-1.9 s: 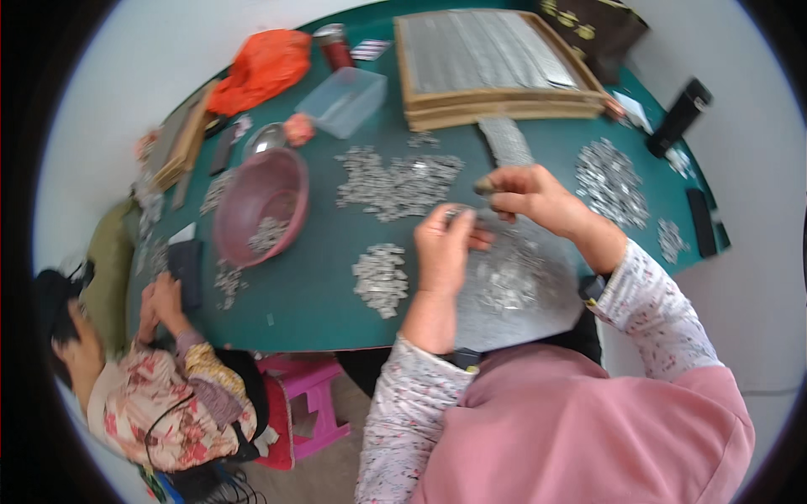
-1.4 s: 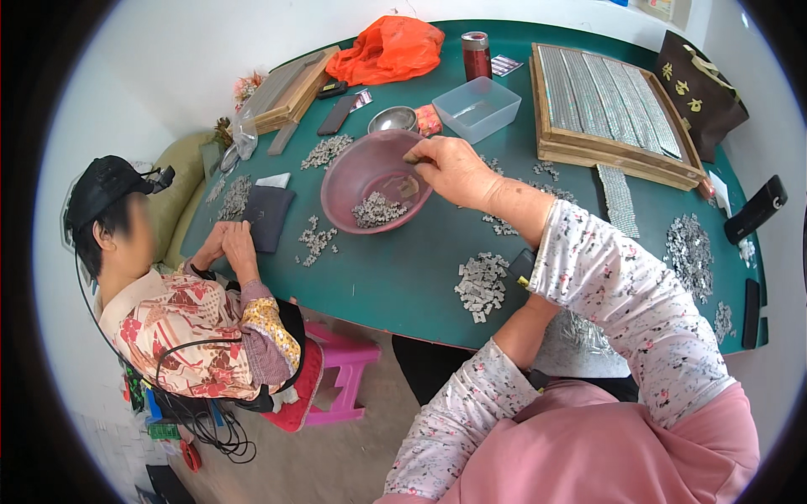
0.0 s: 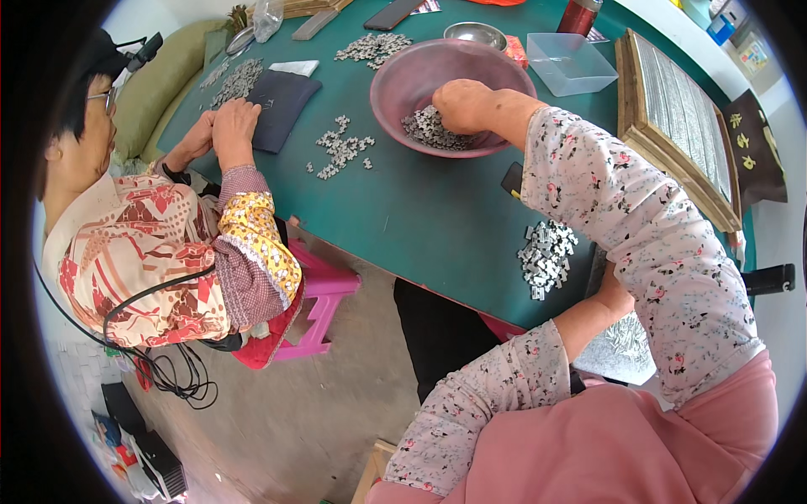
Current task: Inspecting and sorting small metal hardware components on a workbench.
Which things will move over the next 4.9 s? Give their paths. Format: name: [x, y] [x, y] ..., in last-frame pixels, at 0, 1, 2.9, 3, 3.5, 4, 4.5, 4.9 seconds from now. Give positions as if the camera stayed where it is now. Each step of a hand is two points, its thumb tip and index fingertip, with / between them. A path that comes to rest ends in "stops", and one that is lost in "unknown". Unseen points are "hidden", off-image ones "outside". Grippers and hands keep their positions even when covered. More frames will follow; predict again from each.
metal link watch band: hidden [633, 256] [625, 248] [625, 234] [621, 237] [621, 237] [623, 249] [626, 250]
left hand: [645, 262]/[650, 242] [640, 261]/[642, 266] [639, 254]/[641, 259] [636, 240]/[637, 238] [629, 241]/[631, 240] [629, 242]/[630, 240] [636, 255]/[636, 255] [637, 257]/[638, 258]
right hand: [454, 117]/[453, 116] [557, 34]/[551, 31] [626, 80]/[626, 73] [676, 161]/[676, 152] [656, 291]/[658, 284] [639, 285]/[640, 276] [673, 205]/[673, 202] [609, 72]/[609, 63]

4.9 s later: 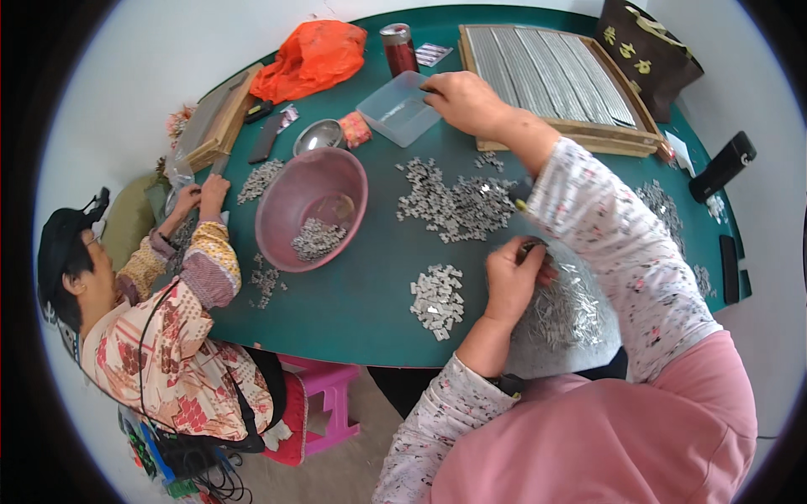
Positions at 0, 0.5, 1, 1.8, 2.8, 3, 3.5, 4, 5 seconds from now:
metal link watch band: [527, 247] [516, 240] [511, 241] [510, 240] [516, 246] [522, 250] [529, 256] [535, 265] [529, 249]
left hand: [541, 247]/[545, 246] [527, 239]/[528, 236] [523, 241]/[526, 236] [521, 241]/[524, 237] [527, 245]/[529, 242] [534, 251]/[537, 246] [540, 256]/[546, 250] [542, 262]/[546, 261] [529, 248]/[534, 242]
right hand: [430, 100]/[430, 89] [598, 274]/[594, 264] [581, 274]/[582, 268] [599, 279]/[588, 269] [563, 260]/[562, 250] [562, 254]/[559, 245] [554, 252]/[554, 242] [550, 268]/[552, 252] [540, 266]/[546, 240]

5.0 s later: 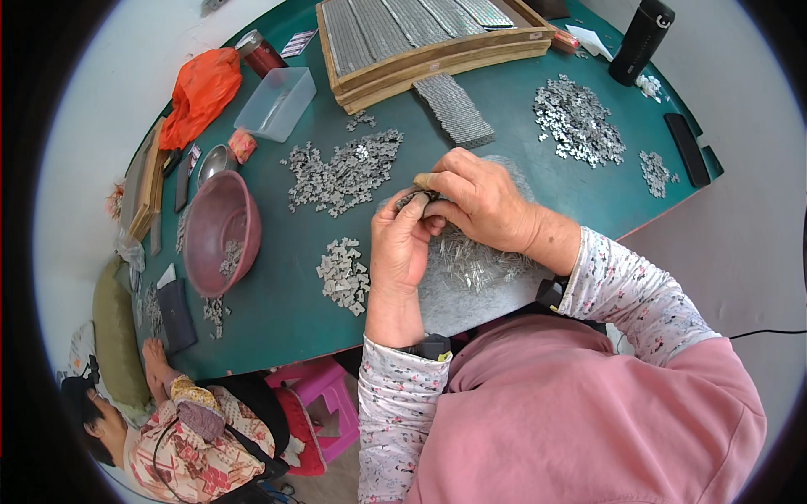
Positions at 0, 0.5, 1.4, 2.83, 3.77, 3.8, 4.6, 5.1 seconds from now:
metal link watch band: [416, 197] [407, 200] [437, 196] [396, 207] [416, 203] [417, 203] [428, 206] [441, 205]
small silver metal link: hidden hidden hidden hidden [520, 201] [520, 201] [521, 203] [470, 199]
left hand: [418, 195]/[424, 186] [410, 193]/[413, 191] [417, 189]/[433, 197] [418, 194]/[421, 200] [440, 195]/[441, 194] [440, 195]/[441, 194] [451, 201]/[452, 198] [458, 203]/[460, 200]
right hand: [435, 210]/[427, 181] [430, 211]/[423, 185] [457, 204]/[447, 182] [648, 181]/[649, 177] [541, 192]/[540, 187] [545, 189]/[543, 185] [536, 209]/[535, 198] [487, 205]/[486, 192]

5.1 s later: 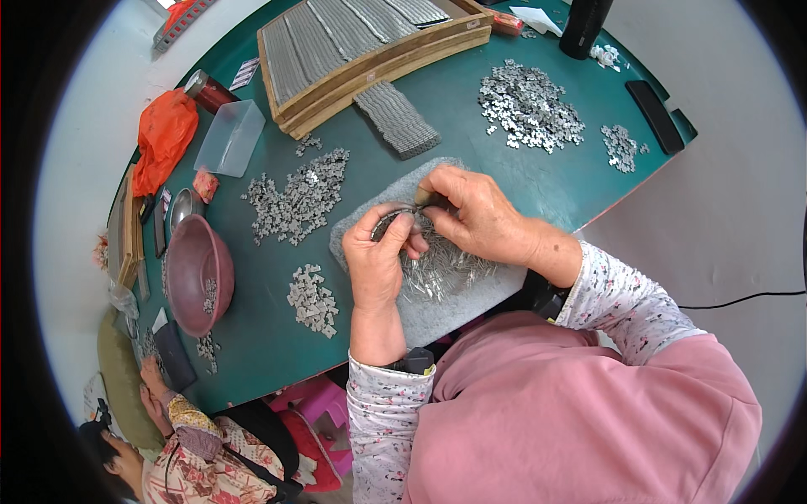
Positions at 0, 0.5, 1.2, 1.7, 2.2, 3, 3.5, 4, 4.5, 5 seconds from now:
metal link watch band: [391, 218] [383, 215] [392, 220] [401, 220] [410, 225] [391, 216] [414, 161] [420, 151] stops
left hand: [408, 214]/[410, 209] [404, 209]/[408, 206] [410, 212]/[414, 207] [419, 216]/[424, 209] [422, 219]/[425, 214] [406, 205]/[409, 204] [409, 170]/[405, 168] [411, 164]/[388, 165] [243, 266]/[264, 269] [253, 290]/[278, 283]
right hand: [436, 211]/[433, 198] [454, 185]/[448, 177] [449, 199]/[456, 191] [435, 207]/[441, 198] [438, 213]/[439, 204] [431, 219]/[425, 199] [439, 159]/[438, 150] [441, 147]/[444, 130] [382, 219]/[376, 211] [325, 262]/[322, 252]

